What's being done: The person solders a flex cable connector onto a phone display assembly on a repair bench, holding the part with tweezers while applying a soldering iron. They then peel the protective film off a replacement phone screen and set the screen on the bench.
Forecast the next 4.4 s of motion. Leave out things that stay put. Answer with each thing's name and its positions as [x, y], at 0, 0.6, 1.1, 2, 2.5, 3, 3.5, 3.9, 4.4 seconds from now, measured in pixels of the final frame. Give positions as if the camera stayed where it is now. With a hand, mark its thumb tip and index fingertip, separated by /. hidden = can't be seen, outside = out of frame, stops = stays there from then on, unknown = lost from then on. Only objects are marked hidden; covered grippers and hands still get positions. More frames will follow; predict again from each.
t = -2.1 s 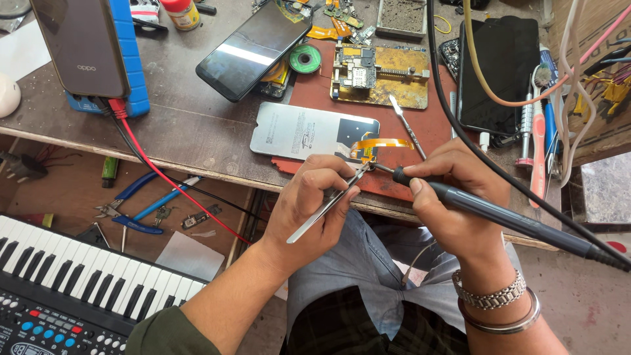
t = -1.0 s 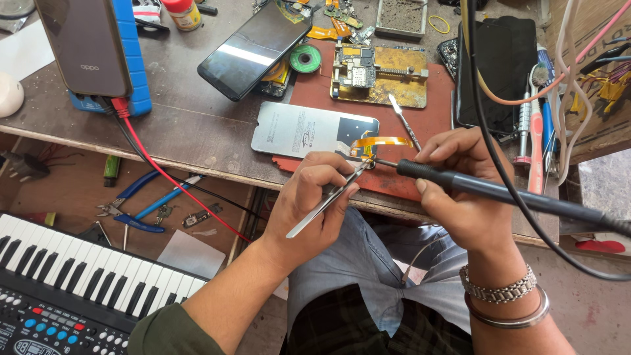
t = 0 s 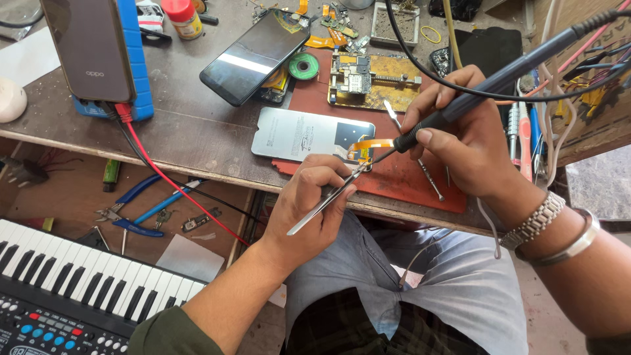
dark grey soldering iron: [483, 89] [469, 89] [466, 91] stops
right hand: [423, 133]/[445, 101] [419, 126]/[439, 96] [415, 129]/[434, 98] stops

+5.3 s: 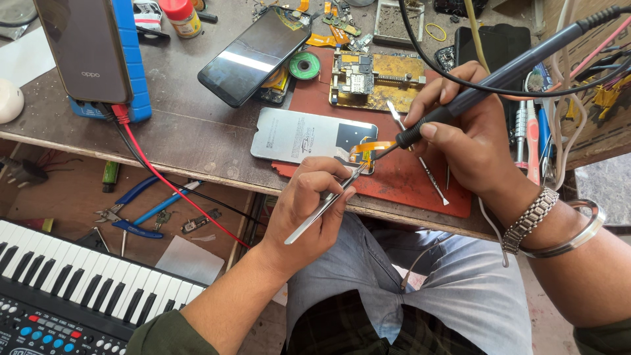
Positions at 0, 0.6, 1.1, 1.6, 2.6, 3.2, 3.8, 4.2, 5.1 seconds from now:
metal tweezers: [322, 208] [307, 203] [305, 203] [312, 198] [315, 196] [316, 196] [316, 194] [316, 194] [311, 206]
dark grey soldering iron: [480, 90] [508, 123] [504, 221] [472, 255] [462, 253] [461, 250] [463, 250] [464, 251] [470, 227]
left hand: [352, 191]/[332, 185] [342, 180]/[320, 174] [341, 184]/[319, 175] [338, 202]/[315, 192] [343, 205]/[320, 195] [345, 205]/[322, 194] [346, 204]/[322, 194] [346, 204]/[322, 194] [329, 184]/[309, 177]
right hand: [427, 125]/[451, 99] [422, 147]/[438, 117] [425, 200]/[447, 174] [407, 217]/[422, 200] [400, 215]/[417, 197] [400, 211]/[417, 196] [402, 212]/[418, 197] [403, 211]/[418, 197] [412, 191]/[420, 181]

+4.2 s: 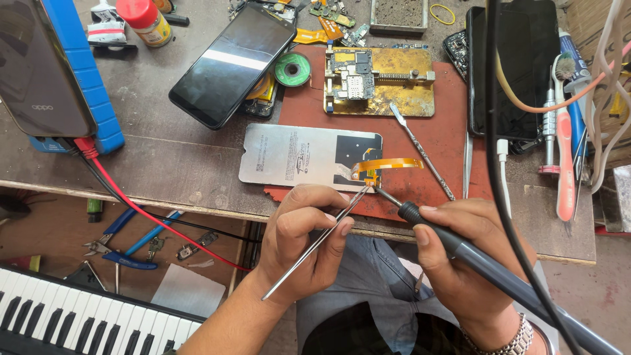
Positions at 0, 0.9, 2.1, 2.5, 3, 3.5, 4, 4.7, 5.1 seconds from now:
phone display assembly with orange flex cable: [311, 158] [311, 158] [311, 158] [318, 152] [305, 153] [308, 151] [321, 165] [326, 170] [324, 170]
metal tweezers: [315, 243] [309, 244] [200, 168] [194, 173] stops
dark grey soldering iron: [488, 268] [527, 267] [516, 242] [516, 242] [517, 240] [516, 239] [538, 213] outside outside
left hand: [351, 221]/[324, 215] [331, 198]/[308, 194] [188, 156]/[199, 143] [268, 175]/[310, 104] [258, 179]/[295, 103] [277, 184]/[270, 93] [310, 192]/[276, 136] [326, 198]/[292, 145] [327, 197]/[295, 145]
right hand: [416, 223]/[431, 208] [424, 200]/[432, 187] [407, 191]/[411, 179] [409, 189]/[413, 181] [407, 190]/[411, 181] [414, 190]/[417, 179] [448, 174]/[445, 156] outside outside

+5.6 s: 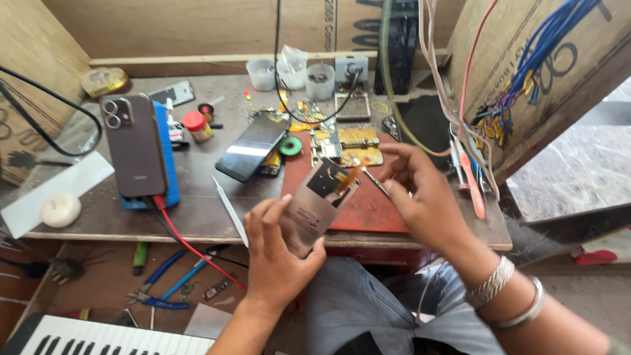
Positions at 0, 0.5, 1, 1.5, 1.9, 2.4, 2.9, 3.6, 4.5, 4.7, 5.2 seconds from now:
phone display assembly with orange flex cable: [315, 205] [322, 209] [290, 235] [288, 198] [322, 178] [329, 171] [341, 178] [345, 182] [321, 188] [317, 187] [330, 185]
left hand: [319, 241]/[286, 197] [320, 243]/[275, 204] [322, 261]/[280, 196] [277, 214]/[283, 162] [346, 217]/[321, 162] [349, 222]/[319, 160] [354, 230]/[323, 163] [353, 228]/[323, 164] [310, 197]/[277, 154] [321, 197]/[285, 157] [346, 194]/[303, 151]
right hand: [383, 184]/[382, 149] [370, 202]/[375, 176] [356, 226]/[353, 206] [379, 204]/[383, 193] [371, 198]/[361, 166] [346, 231]/[351, 157] [349, 220]/[353, 154] [347, 228]/[356, 153] [399, 179]/[434, 142] [408, 180]/[435, 153] [393, 257]/[384, 254]

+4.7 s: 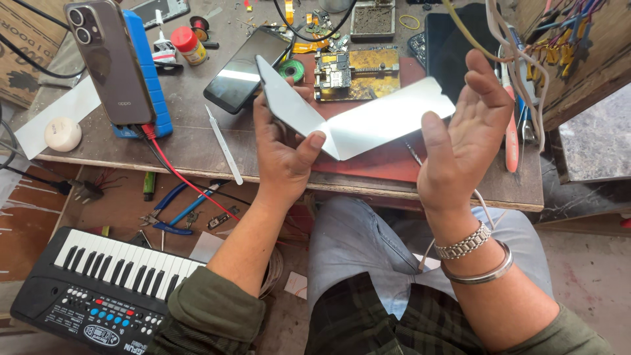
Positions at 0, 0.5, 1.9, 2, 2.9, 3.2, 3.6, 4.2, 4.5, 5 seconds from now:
phone display assembly with orange flex cable: [317, 123] [337, 120] [338, 113] [334, 115] [308, 134] [305, 140] [293, 157] stops
metal tweezers: [224, 145] [224, 145] [319, 191] [402, 188] [457, 172] [460, 173] [422, 192] [416, 204] [410, 201] [410, 202]
left hand: [323, 135]/[288, 85] [355, 132]/[309, 79] [355, 130]/[311, 76] [350, 130]/[306, 78] [317, 159]/[271, 104] [319, 169]/[269, 111] [323, 187]/[274, 128] [320, 191]/[260, 131] stops
right hand: [431, 120]/[470, 86] [387, 210]/[381, 205] [328, 193]/[356, 177] [435, 174]/[513, 152] [421, 175]/[421, 161] [412, 167]/[415, 154] [383, 181]/[388, 170] [374, 191]/[377, 179] stops

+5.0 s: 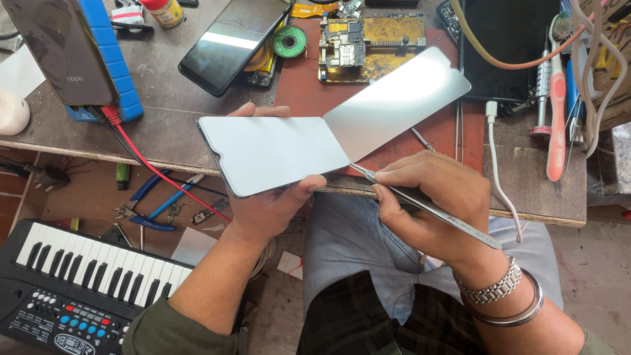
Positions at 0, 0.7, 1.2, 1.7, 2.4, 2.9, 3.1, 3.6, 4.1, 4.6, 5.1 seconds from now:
phone display assembly with orange flex cable: [286, 151] [288, 151] [290, 148] [292, 146] [292, 142] [293, 144] [293, 144] [290, 143] [287, 138] [289, 131] [292, 134]
metal tweezers: [425, 205] [425, 206] [418, 208] [411, 207] [441, 191] [445, 190] [442, 192] [446, 191] [454, 202] [437, 138] [405, 94]
left hand: [323, 186]/[254, 112] [323, 186]/[258, 113] [328, 191]/[258, 110] [331, 191]/[258, 107] [329, 186]/[258, 103] [329, 185]/[257, 107] [328, 185]/[254, 109] [321, 178]/[255, 103] [312, 171]/[247, 98] [315, 164]/[263, 94] [322, 170]/[263, 100]
right hand: [379, 190]/[386, 177] [378, 189]/[383, 177] [372, 190]/[378, 176] [368, 190]/[377, 178] [402, 161]/[415, 160] [406, 155]/[420, 156] [403, 157]/[417, 157] [405, 157]/[418, 157] [410, 166]/[422, 169] [403, 136]/[398, 115] [367, 92]/[368, 82]

